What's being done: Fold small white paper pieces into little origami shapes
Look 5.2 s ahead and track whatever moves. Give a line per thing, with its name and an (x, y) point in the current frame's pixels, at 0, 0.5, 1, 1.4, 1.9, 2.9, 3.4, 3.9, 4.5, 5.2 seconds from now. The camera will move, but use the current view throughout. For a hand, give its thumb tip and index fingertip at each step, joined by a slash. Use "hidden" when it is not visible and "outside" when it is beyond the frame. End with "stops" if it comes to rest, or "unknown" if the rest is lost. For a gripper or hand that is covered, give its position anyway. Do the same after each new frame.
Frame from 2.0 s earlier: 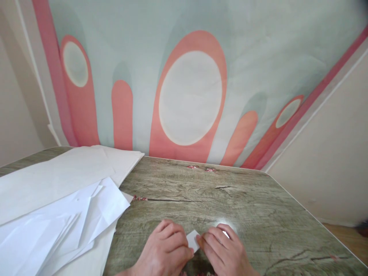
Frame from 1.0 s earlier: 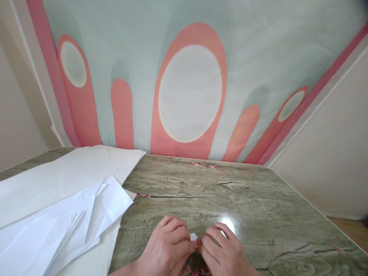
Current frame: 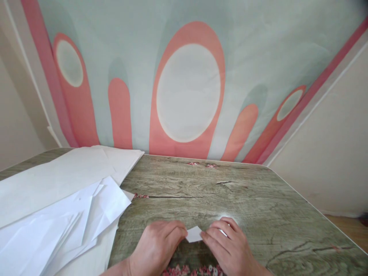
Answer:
small folded white paper: (194, 235) (194, 236) (194, 235) (189, 231) (191, 230) (197, 246) (194, 228) (195, 229) (195, 229) (192, 228)
left hand: (184, 236)/(188, 240) (182, 238)/(185, 240) (180, 230)/(185, 229) (186, 250)/(186, 230) (182, 246)/(182, 231) (184, 243)/(195, 245) (187, 247)/(196, 246) (191, 258)/(198, 244) (192, 264)/(198, 245) (188, 259)/(193, 245)
right hand: (208, 240)/(202, 237) (208, 238)/(203, 238) (207, 238)/(202, 238) (204, 241)/(196, 235) (202, 233)/(194, 218) (199, 247)/(189, 228) (208, 240)/(197, 239) (205, 244)/(198, 247) (203, 247)/(199, 251) (201, 232)/(203, 240)

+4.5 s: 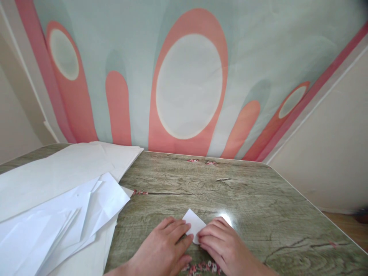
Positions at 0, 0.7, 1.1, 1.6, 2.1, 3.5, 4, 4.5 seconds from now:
left hand: (191, 260)/(197, 241) (187, 255)/(193, 241) (192, 266)/(194, 238) (199, 275)/(197, 238) outside/(197, 238) (200, 274)/(197, 239) (198, 272)/(196, 239) outside/(197, 245)
right hand: (202, 243)/(198, 247) (201, 229)/(202, 237) (201, 227)/(201, 234) (202, 226)/(202, 231) (204, 231)/(199, 232) (209, 239)/(197, 232) (209, 242)/(197, 233) (211, 242)/(196, 233)

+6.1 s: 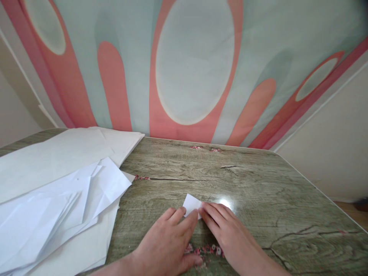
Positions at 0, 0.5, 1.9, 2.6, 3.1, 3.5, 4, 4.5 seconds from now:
small folded white paper: (191, 206) (193, 206) (195, 206) (196, 207) (195, 208) (193, 212) (196, 217) (198, 213)
left hand: (205, 263)/(199, 221) (206, 256)/(200, 219) (202, 246)/(207, 220) (201, 244)/(200, 222) (181, 218)/(191, 218) (183, 214)/(189, 216) (194, 231)/(194, 234) (193, 222)/(194, 227)
right hand: (210, 225)/(200, 212) (206, 227)/(199, 215) (208, 222)/(203, 213) (208, 222)/(203, 212) (210, 222)/(202, 212) (212, 227)/(200, 216) (212, 234)/(197, 219) (218, 234)/(199, 224)

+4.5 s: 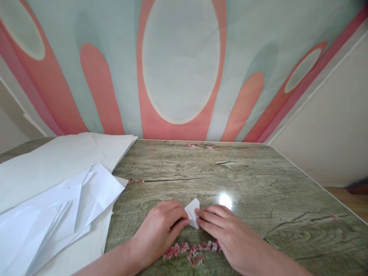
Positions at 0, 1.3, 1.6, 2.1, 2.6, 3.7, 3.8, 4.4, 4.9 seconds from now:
left hand: (187, 221)/(188, 227) (182, 216)/(185, 218) (189, 254)/(198, 224) outside/(196, 226) outside/(194, 226) (192, 251)/(194, 221) (187, 238)/(194, 222) (186, 217)/(186, 224) (184, 216)/(186, 221)
right hand: (212, 231)/(194, 223) (205, 240)/(192, 226) (205, 241)/(192, 226) (223, 232)/(193, 223) (216, 234)/(193, 225) (210, 236)/(193, 225) (210, 235)/(193, 226) (212, 233)/(193, 226) (211, 232)/(193, 227)

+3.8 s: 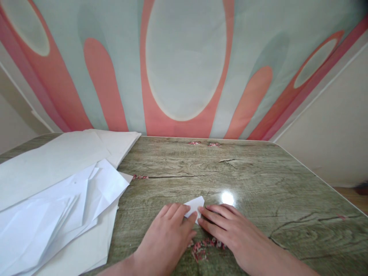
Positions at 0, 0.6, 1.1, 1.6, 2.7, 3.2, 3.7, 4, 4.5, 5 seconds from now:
left hand: (191, 233)/(198, 218) (190, 214)/(191, 220) (188, 212)/(190, 217) (188, 213)/(190, 217) (188, 212)/(192, 208) (186, 210)/(190, 209) (186, 210)/(192, 205) (187, 208)/(193, 204) (189, 205)/(193, 202) (189, 204)/(193, 202)
right hand: (214, 232)/(197, 222) (216, 230)/(197, 222) (215, 229)/(197, 223) (213, 235)/(196, 224) (211, 238)/(196, 225) (206, 241)/(196, 224) (206, 241)/(196, 225) (203, 240)/(194, 223) (205, 232)/(195, 217) (201, 230)/(193, 215)

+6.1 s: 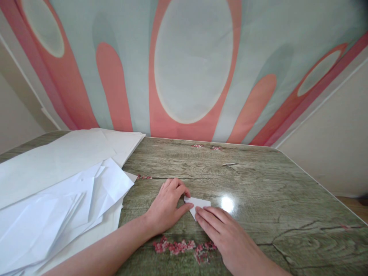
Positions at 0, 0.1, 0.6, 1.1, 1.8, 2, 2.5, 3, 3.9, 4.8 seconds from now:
left hand: (191, 203)/(190, 199) (192, 206)/(190, 201) (192, 204)/(190, 205) (192, 203)/(190, 204) (191, 204)/(191, 192) (191, 207)/(191, 191) (190, 206)/(183, 177) (186, 194)/(186, 181) (189, 210)/(186, 201) (190, 212)/(188, 204)
right hand: (209, 231)/(195, 217) (213, 229)/(196, 217) (212, 228)/(196, 219) (213, 227)/(195, 219) (204, 230)/(191, 217) (204, 228)/(191, 217) (205, 228)/(191, 218) (206, 230)/(191, 219) (204, 212)/(199, 201) (201, 215)/(201, 207)

